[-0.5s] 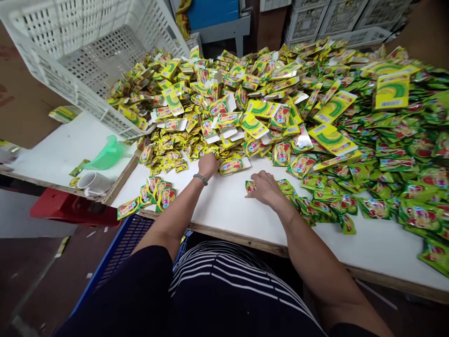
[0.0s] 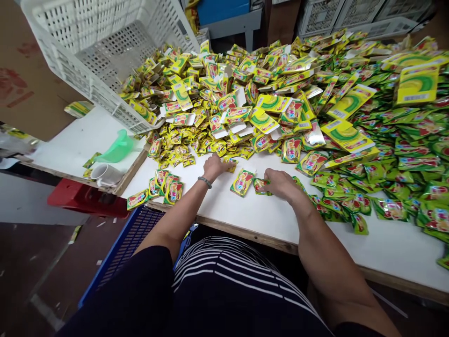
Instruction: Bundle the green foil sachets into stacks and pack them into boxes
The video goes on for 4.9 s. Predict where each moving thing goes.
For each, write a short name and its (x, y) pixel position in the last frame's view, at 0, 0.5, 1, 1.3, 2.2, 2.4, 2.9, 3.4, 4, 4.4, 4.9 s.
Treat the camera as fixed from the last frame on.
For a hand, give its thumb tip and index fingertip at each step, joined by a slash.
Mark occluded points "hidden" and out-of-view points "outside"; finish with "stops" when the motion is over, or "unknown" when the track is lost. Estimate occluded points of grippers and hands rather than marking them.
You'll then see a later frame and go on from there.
small yellow-green carton: (242, 183) (242, 183) (242, 183) (242, 183) (242, 183) (244, 181) (247, 182) (251, 181) (241, 179) (238, 171) (240, 177)
green foil sachet: (262, 186) (258, 172) (259, 168) (261, 165) (259, 164) (274, 159) (262, 168) (265, 165) hidden hidden hidden
yellow foil sachet: (230, 167) (244, 172) (247, 168) (249, 166) (250, 165) hidden hidden hidden hidden hidden hidden
left hand: (234, 167)/(222, 162) (248, 181)/(247, 173) (258, 178)/(254, 163) (258, 173)/(249, 168) (258, 170)/(246, 169) (255, 174)/(241, 168) (252, 177)/(246, 176) (257, 177)/(255, 174) (249, 170)/(247, 169) (242, 161)/(236, 155) (246, 169)/(240, 161)
right hand: (261, 188)/(264, 181) (255, 171)/(256, 161) (253, 170)/(256, 170) (256, 164)/(256, 166) (255, 167)/(258, 159) (266, 159)/(273, 157) (262, 164)/(263, 162) (258, 168)/(258, 161) (249, 170)/(249, 171) (247, 166)/(251, 160) (247, 168)/(248, 162)

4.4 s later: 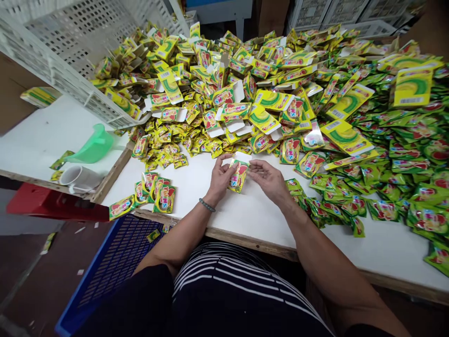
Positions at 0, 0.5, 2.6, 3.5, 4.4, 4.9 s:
small yellow-green carton: (239, 176) (240, 183) (176, 189) stops
small yellow-green carton: (311, 164) (311, 164) (276, 173) (260, 175) stops
green foil sachet: hidden hidden (276, 190) (260, 196) (260, 167) (268, 160)
yellow foil sachet: hidden hidden hidden (207, 156) (242, 173) (253, 162)
left hand: (243, 165)/(234, 158) (247, 173)/(239, 164) (251, 177)/(247, 174) (214, 162)/(214, 151) (247, 179)/(240, 162) (264, 166)/(249, 154)
right hand: (248, 171)/(250, 163) (247, 172)/(246, 164) (276, 188)/(285, 182) (257, 198)/(259, 193) (258, 168)/(265, 167) (263, 164)/(267, 157)

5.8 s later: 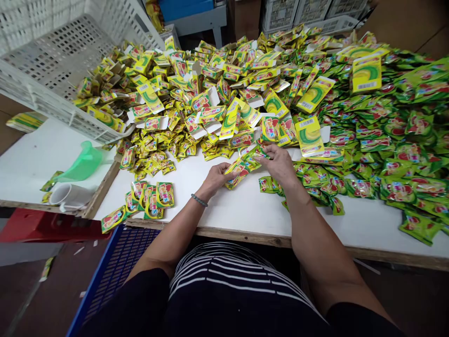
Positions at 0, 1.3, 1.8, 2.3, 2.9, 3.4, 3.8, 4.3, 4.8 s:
small yellow-green carton: (236, 174) (227, 180) (225, 180) (228, 181) (219, 183) (159, 198) (135, 212) (136, 195) (136, 195)
small yellow-green carton: (114, 219) (114, 219) (114, 219) (114, 219) (114, 219) (114, 219) (87, 233) (94, 215) (94, 215)
green foil sachet: hidden hidden hidden hidden (266, 185) (271, 189) (247, 186) (244, 177) (243, 166)
yellow foil sachet: hidden hidden hidden hidden hidden (213, 188) (213, 188) (223, 180) (227, 169)
left hand: (243, 173)/(236, 172) (236, 174)/(228, 162) (233, 174)/(226, 164) (237, 175)/(229, 165) (227, 170)/(224, 161) (193, 189)/(190, 179) (152, 192)/(145, 183) (227, 185)/(220, 179) (234, 171)/(226, 165)
right hand: (253, 156)/(263, 155) (236, 164)/(237, 158) (232, 171)/(230, 162) (234, 165)/(233, 167) (227, 173)/(222, 167) (259, 186)/(267, 175) (248, 192)/(244, 185) (238, 175)/(245, 173) (236, 166)/(242, 159)

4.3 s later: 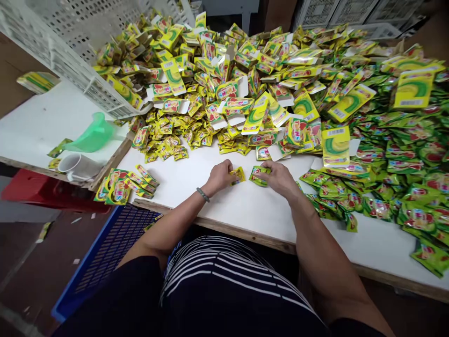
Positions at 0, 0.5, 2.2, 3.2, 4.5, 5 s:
green foil sachet: (260, 175) (265, 164) (272, 162) (260, 161) hidden hidden
yellow foil sachet: (238, 175) (247, 165) (263, 165) hidden hidden hidden
left hand: (238, 180)/(232, 174) (252, 167)/(243, 160) (253, 171)/(249, 165) (255, 173)/(250, 164) (250, 169)/(239, 157) (251, 169)/(245, 161)
right hand: (253, 172)/(260, 172) (255, 163)/(261, 157) (265, 160)/(267, 157) (260, 162)/(257, 151) (250, 165)/(245, 163) (252, 165)/(250, 165)

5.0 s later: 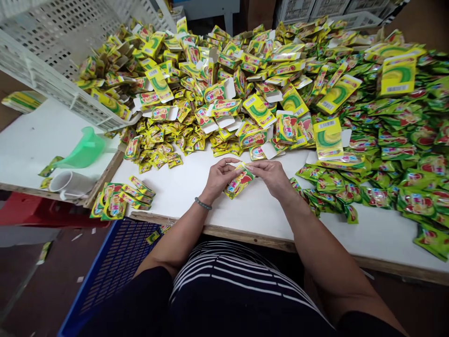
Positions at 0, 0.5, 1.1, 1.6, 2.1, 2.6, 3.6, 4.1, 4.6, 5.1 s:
small yellow-green carton: (239, 182) (233, 180) (179, 188) (154, 192) stops
small yellow-green carton: hidden (282, 129) (286, 127) (237, 164) (226, 182) (187, 193) (150, 201) (183, 203) (199, 204) (206, 201)
small yellow-green carton: hidden hidden hidden (254, 156) (279, 180) stops
green foil sachet: hidden hidden hidden (289, 186) (289, 184) (225, 167) (220, 173) (217, 177) (215, 184) (219, 185)
left hand: (244, 171)/(239, 163) (235, 166)/(231, 159) (196, 178)/(191, 172) (237, 158)/(229, 157) (239, 180)/(232, 170) (200, 186)/(197, 178) (165, 193)/(164, 189) (199, 196)/(196, 188) (217, 194)/(217, 184) (220, 191)/(218, 184)
right hand: (245, 167)/(244, 167) (242, 171)/(236, 166) (263, 144)/(274, 134) (231, 177)/(241, 157) (284, 184)/(295, 172) (226, 168)/(233, 166) (174, 170)/(168, 165) (218, 173)/(222, 173) (216, 181)/(233, 186) (239, 176)/(246, 181)

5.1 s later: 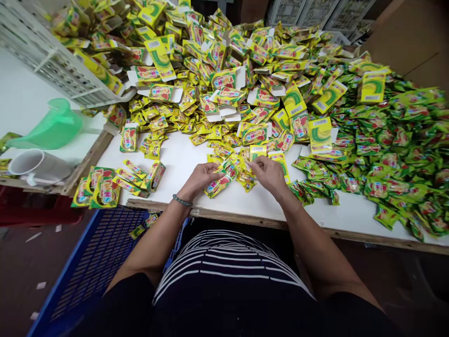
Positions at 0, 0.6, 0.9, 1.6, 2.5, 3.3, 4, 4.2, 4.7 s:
small yellow-green carton: (218, 183) (218, 186) (219, 187) (218, 187) (218, 184) (219, 172) (217, 174) (216, 175) (171, 175)
yellow foil sachet: (246, 172) (243, 171) (234, 171) (230, 167) (221, 166) hidden hidden hidden hidden
left hand: (228, 176)/(222, 170) (226, 178)/(222, 172) (229, 180)/(225, 174) (230, 180)/(228, 171) (228, 175)/(224, 164) (224, 164)/(218, 156) (221, 163)/(215, 158) (220, 163)/(215, 158) (181, 167)/(175, 167)
right hand: (244, 162)/(248, 168) (243, 170)/(248, 167) (232, 172)/(237, 167) (231, 169)/(231, 165) (223, 168)/(215, 153) (226, 162)/(226, 152) (226, 164)/(223, 160) (225, 169)/(219, 162) (255, 173)/(249, 169)

